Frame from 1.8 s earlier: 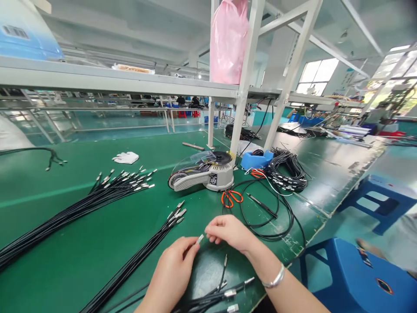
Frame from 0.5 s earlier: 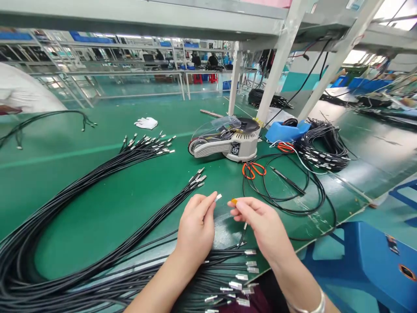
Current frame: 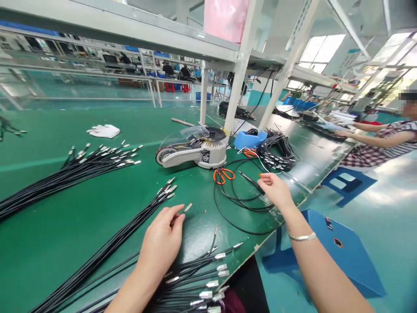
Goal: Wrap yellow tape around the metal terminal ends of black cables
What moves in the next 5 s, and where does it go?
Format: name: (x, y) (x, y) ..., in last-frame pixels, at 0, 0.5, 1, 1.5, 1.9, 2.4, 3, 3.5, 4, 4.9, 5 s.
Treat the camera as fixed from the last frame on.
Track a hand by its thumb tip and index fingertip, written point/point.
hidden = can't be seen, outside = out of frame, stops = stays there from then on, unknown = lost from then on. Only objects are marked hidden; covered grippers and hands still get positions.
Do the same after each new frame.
black craft knife: (252, 183) (235, 201) (211, 229) (211, 224) (209, 229) (209, 231) (204, 226) (207, 220) (204, 228) stops
black cable with metal terminal: (184, 211) (186, 222) stops
piece of yellow tape: (262, 176) (242, 194) (215, 220) (213, 220) (211, 227) (210, 230) (205, 215) hidden hidden hidden hidden
left hand: (182, 214)/(185, 210) (178, 227)/(185, 223) (179, 228)/(183, 230) (179, 227)/(183, 232) stops

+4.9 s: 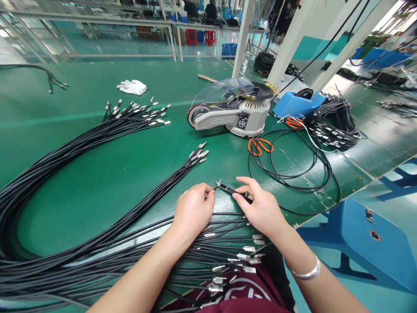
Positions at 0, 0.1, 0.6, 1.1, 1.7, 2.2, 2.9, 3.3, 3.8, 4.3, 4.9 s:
black craft knife: (235, 193) (236, 193) (235, 193) (236, 191) (248, 178) (237, 197) (261, 182) (246, 187) (235, 173) (245, 178) (245, 178)
black cable with metal terminal: (216, 187) (216, 187) (215, 187) (216, 189) (214, 175) (211, 180) (216, 185) (212, 180) (208, 181) (215, 180) (217, 187)
piece of yellow tape: hidden hidden hidden (236, 177) (239, 177) (243, 178) (273, 166) (262, 172) (248, 180) (235, 187) (225, 191)
left hand: (211, 192)/(214, 196) (212, 191)/(214, 196) (212, 191)/(214, 196) (211, 193)/(214, 197) (216, 185)/(216, 178) (215, 185)/(215, 187) (221, 192)/(220, 194) (217, 184)/(216, 180) (212, 187)/(213, 178) (215, 188)/(220, 180) (213, 196)/(215, 189)
right hand: (237, 195)/(237, 180) (238, 195)/(237, 180) (238, 196)/(236, 181) (237, 194)/(237, 179) (251, 184)/(254, 171) (237, 198)/(242, 179) (256, 187)/(269, 167) (246, 191)/(252, 173) (240, 171)/(238, 157) (236, 187)/(232, 191) (228, 196)/(224, 196)

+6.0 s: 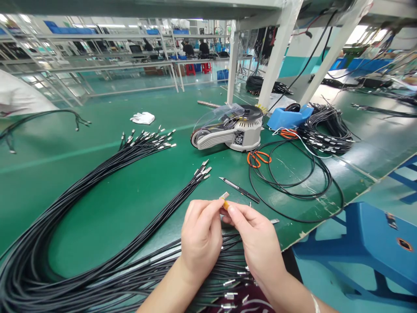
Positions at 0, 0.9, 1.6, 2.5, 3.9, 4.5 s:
black cable with metal terminal: (222, 199) (222, 199) (221, 201) (227, 217) (236, 221) (245, 223)
piece of yellow tape: (226, 205) (225, 201) (222, 201) (227, 217) (242, 218) hidden
left hand: (217, 211)/(226, 202) (218, 206)/(222, 205) (220, 203)/(221, 212) (231, 218)/(227, 233) (236, 223)/(234, 232) (245, 224)/(244, 234)
right hand: (229, 207)/(222, 205) (227, 204)/(223, 205) (226, 203)/(223, 208) (234, 212)/(230, 216) (247, 215)/(248, 220) (251, 219)/(254, 226)

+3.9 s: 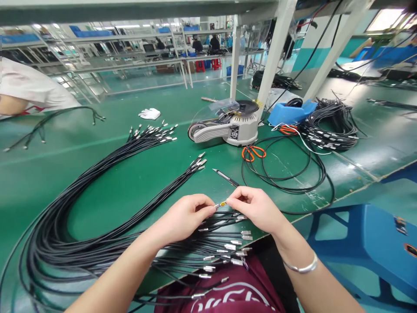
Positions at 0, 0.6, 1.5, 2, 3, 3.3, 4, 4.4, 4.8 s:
black cable with metal terminal: (218, 206) (225, 208) (196, 163) hidden hidden hidden hidden hidden hidden
piece of yellow tape: hidden hidden hidden hidden (213, 186) (203, 185) (200, 186) (199, 183) (199, 182)
left hand: (217, 207)/(215, 216) (225, 209)/(224, 218) (197, 169)/(199, 174) (201, 180)/(205, 179) (196, 184)/(201, 176) (198, 186)/(201, 185) (196, 189)/(197, 181) (195, 191)/(199, 186) (193, 191)/(200, 184)
right hand: (228, 202)/(230, 207) (231, 206)/(234, 212) (239, 192)/(236, 191) (243, 144)/(240, 145) (218, 188)/(214, 187) (206, 194)/(203, 188) (204, 195)/(200, 188) (204, 193)/(200, 187) (202, 192)/(200, 186)

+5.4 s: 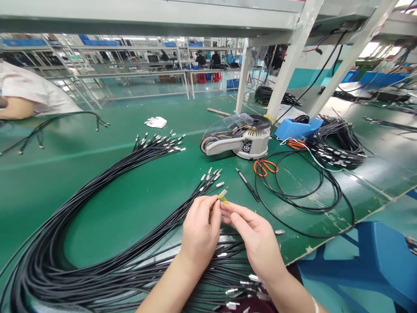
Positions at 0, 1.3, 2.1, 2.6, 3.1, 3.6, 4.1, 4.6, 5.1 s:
black cable with metal terminal: (220, 197) (219, 198) (221, 210) (228, 208) (241, 217) (235, 224) (245, 230) (250, 233) (250, 229)
piece of yellow tape: (223, 200) (220, 198) (222, 209) (229, 206) (235, 213) (241, 221) (243, 230) hidden hidden
left hand: (218, 206)/(220, 199) (217, 202)/(220, 209) (222, 212)/(216, 228) (226, 210)/(227, 217) (240, 221)/(241, 226) (230, 227)/(230, 222) (245, 231)/(243, 242) (252, 232)/(251, 241) (252, 230)/(249, 239)
right hand: (231, 212)/(223, 205) (223, 201)/(223, 206) (224, 210)/(223, 208) (237, 207)/(231, 196) (247, 217)/(242, 215) (248, 220)/(247, 222) (252, 229)/(248, 225) (257, 234)/(253, 234) (255, 231)/(254, 233)

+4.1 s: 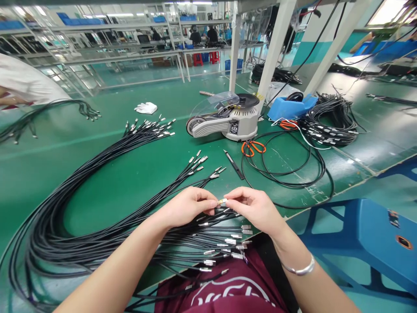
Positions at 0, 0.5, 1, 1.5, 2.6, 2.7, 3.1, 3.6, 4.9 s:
black cable with metal terminal: (220, 203) (224, 205) (226, 203) (211, 187) (201, 168) (201, 167) hidden hidden hidden
black cable with metal terminal: hidden hidden hidden hidden hidden hidden (206, 171) (219, 170) (214, 165)
left hand: (220, 204)/(218, 213) (224, 204)/(225, 212) (226, 203)/(225, 212) (214, 192)/(215, 192) (200, 172)/(201, 174) (198, 171)/(201, 173) (202, 175)/(204, 178) (216, 175)/(219, 170) (213, 170)/(218, 166)
right hand: (226, 202)/(224, 199) (229, 206)/(227, 206) (230, 204)/(231, 206) (232, 212)/(233, 219) (224, 193)/(218, 189) (220, 196)/(216, 199) (223, 175)/(217, 171) (226, 168)/(223, 168) (233, 113)/(231, 116)

